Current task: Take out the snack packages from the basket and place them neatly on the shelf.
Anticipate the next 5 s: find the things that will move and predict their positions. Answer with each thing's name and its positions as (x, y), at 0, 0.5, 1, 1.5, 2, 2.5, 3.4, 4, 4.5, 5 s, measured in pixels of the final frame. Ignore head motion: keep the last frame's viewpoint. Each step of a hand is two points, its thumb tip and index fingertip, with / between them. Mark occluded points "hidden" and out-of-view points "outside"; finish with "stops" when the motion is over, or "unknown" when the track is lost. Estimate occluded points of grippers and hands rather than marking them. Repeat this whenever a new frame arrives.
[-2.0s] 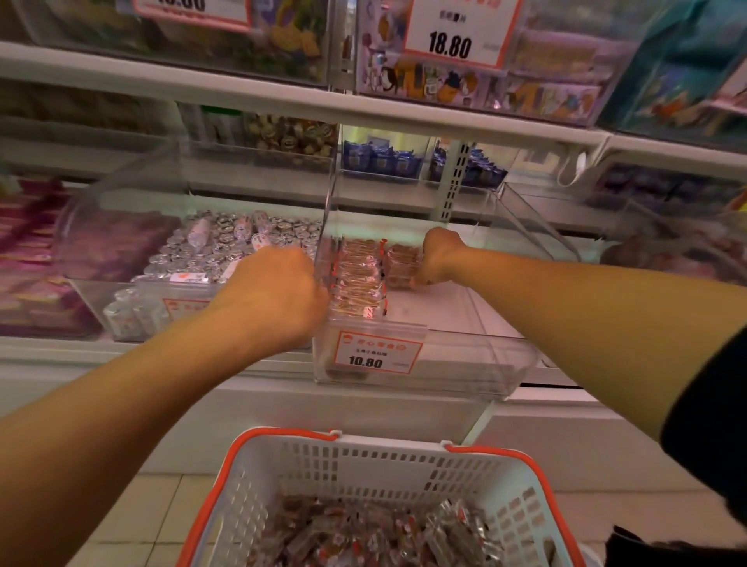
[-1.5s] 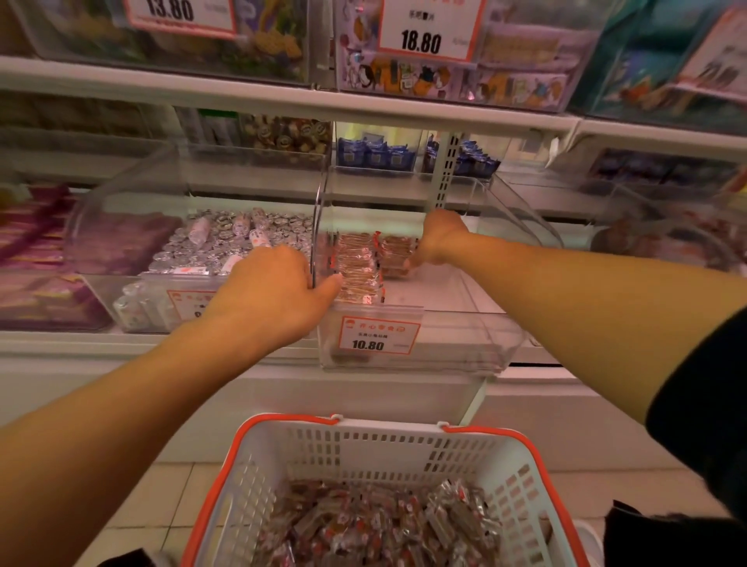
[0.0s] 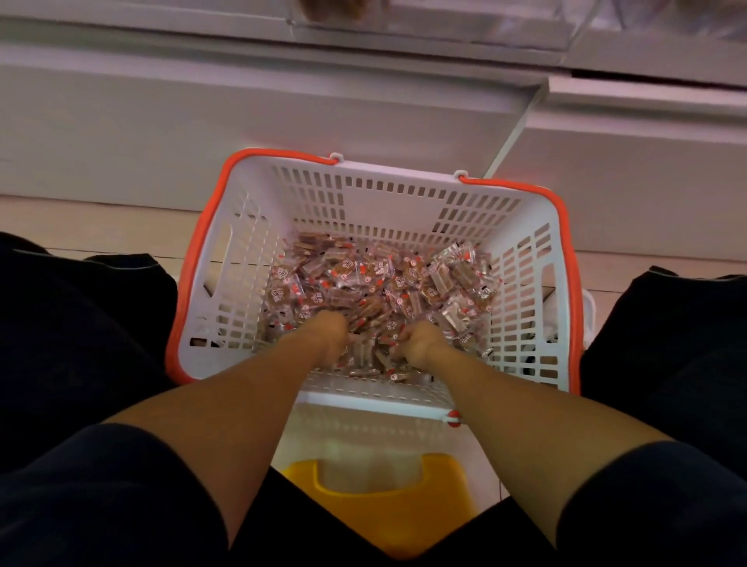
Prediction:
bunch of clear-wrapped brown snacks: hidden (348, 326) (349, 336) (420, 164) (435, 13) outside outside outside outside outside
left hand: (344, 340)/(338, 345) (345, 309)/(334, 325) (340, 318)/(334, 327) (385, 167)/(409, 167) outside outside/(481, 11) outside outside outside (345, 142)/(320, 136)
right hand: (392, 353)/(403, 350) (398, 362)/(406, 356) (406, 342)/(410, 344) (446, 152)/(440, 149) outside (546, 10)/outside outside outside outside (392, 117)/(395, 126)

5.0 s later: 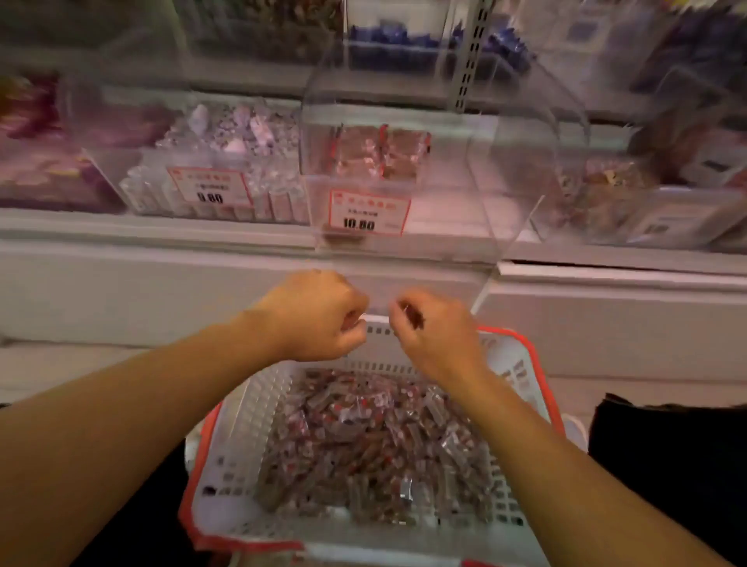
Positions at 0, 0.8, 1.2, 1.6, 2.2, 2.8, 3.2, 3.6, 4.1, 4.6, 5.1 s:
bunch of clear-wrapped brown snacks: hidden hidden (414, 418) (395, 429) (426, 254) (424, 235) (421, 229) (426, 212) (420, 170) (405, 176) (404, 179)
left hand: (358, 323)/(341, 321) (302, 421)/(278, 444) (353, 437)/(349, 441) (368, 455)/(370, 446) (399, 230)/(418, 248) (438, 201)/(435, 218) (407, 200)/(422, 218) (419, 172)/(434, 203) (389, 108)/(396, 139) (313, 146)/(288, 183) (309, 148)/(286, 183)
right hand: (392, 304)/(393, 308) (420, 423)/(461, 393) (409, 423)/(421, 412) (402, 438)/(398, 432) (456, 272)/(433, 254) (429, 253)/(406, 175) (423, 228)/(419, 171) (412, 225)/(439, 127) (408, 191)/(399, 149) (409, 195)/(412, 184) (404, 195)/(412, 179)

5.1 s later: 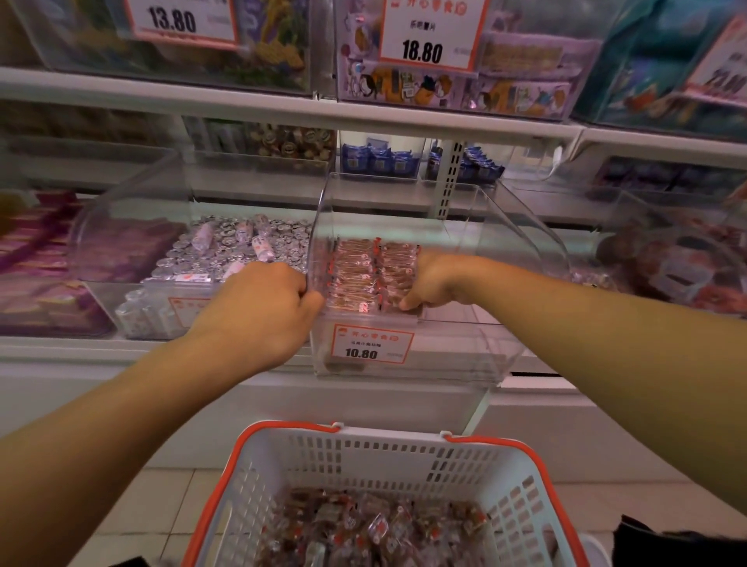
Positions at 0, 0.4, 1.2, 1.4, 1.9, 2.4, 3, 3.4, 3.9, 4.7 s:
bunch of clear-wrapped brown snacks: hidden hidden hidden hidden hidden outside (387, 563) outside (413, 483) (414, 396)
left hand: (314, 280)/(291, 317) (329, 260)/(308, 277) outside outside outside outside (367, 560)/(370, 551) (411, 543)/(417, 551) (416, 507)/(436, 489) (446, 447)/(440, 403)
right hand: (401, 308)/(406, 290) (406, 252)/(419, 238) outside outside/(424, 554) outside outside (404, 539)/(392, 542) (405, 514)/(400, 530) (438, 493)/(432, 477) (430, 409)/(401, 317)

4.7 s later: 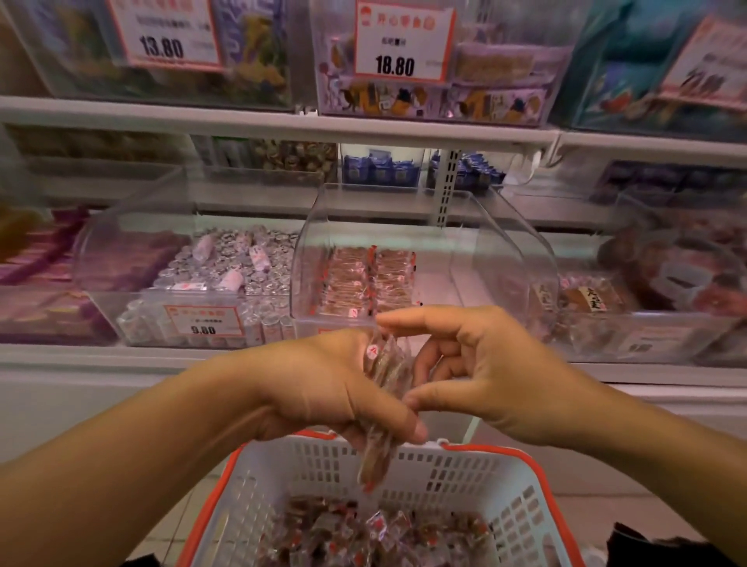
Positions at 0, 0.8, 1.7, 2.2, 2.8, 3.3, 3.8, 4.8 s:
bunch of clear-wrapped brown snacks: (385, 397) (386, 359) (411, 288) (391, 309) (401, 305) stops
left hand: (417, 448)/(414, 405) (432, 358)/(438, 369) (356, 292)/(359, 291) (344, 305)/(355, 301) (364, 485)/(348, 471) outside outside (400, 412)/(409, 376)
right hand: (404, 411)/(375, 320) (387, 405)/(363, 307) (411, 310)/(425, 291) (392, 334)/(407, 301) (436, 524)/(433, 521) outside outside (476, 386)/(451, 384)

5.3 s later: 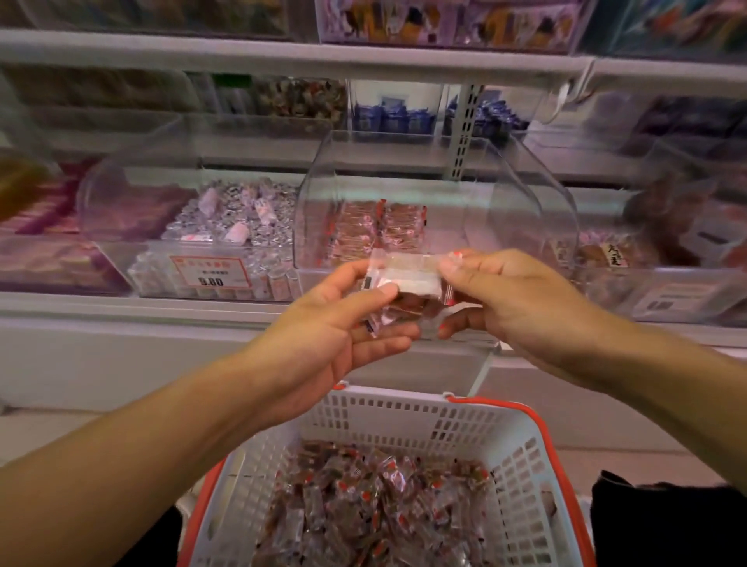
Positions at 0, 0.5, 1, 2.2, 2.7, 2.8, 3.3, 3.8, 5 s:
left hand: (398, 290)/(402, 268) (398, 269)/(391, 282) (384, 273)/(390, 248) (379, 239)/(390, 244) (377, 348)/(344, 363) (372, 426)/(354, 424) outside outside outside
right hand: (434, 267)/(407, 284) (429, 288)/(430, 298) (399, 291)/(408, 232) (398, 306)/(400, 267) (408, 370)/(397, 366) (411, 469)/(411, 470) outside/(446, 541) outside/(413, 553) outside

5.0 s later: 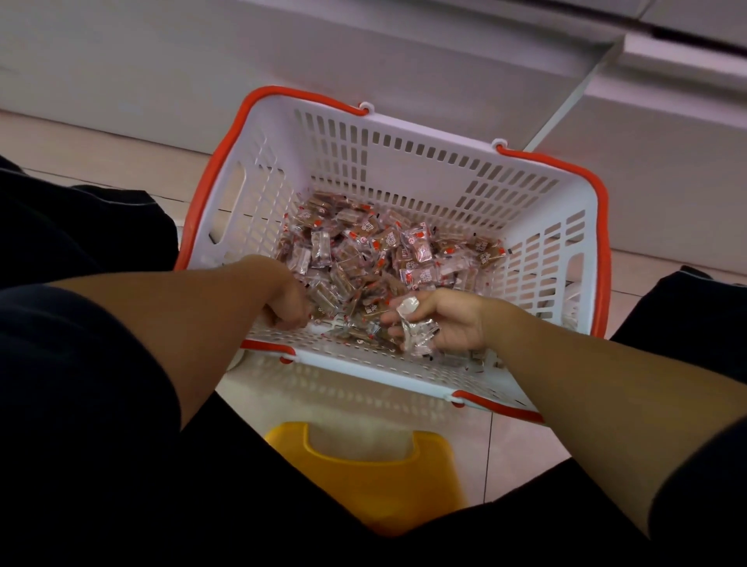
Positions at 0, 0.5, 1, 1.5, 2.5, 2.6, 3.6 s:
bunch of clear-wrapped brown snacks: (416, 327) (412, 328) (406, 327) (434, 166) outside outside outside
left hand: (273, 322)/(277, 330) (304, 334)/(304, 333) (313, 336)/(314, 335) (432, 133)/(452, 134) unknown
right hand: (406, 321)/(388, 310) (412, 344)/(395, 312) (418, 356)/(405, 322) (461, 197)/(464, 146) unknown

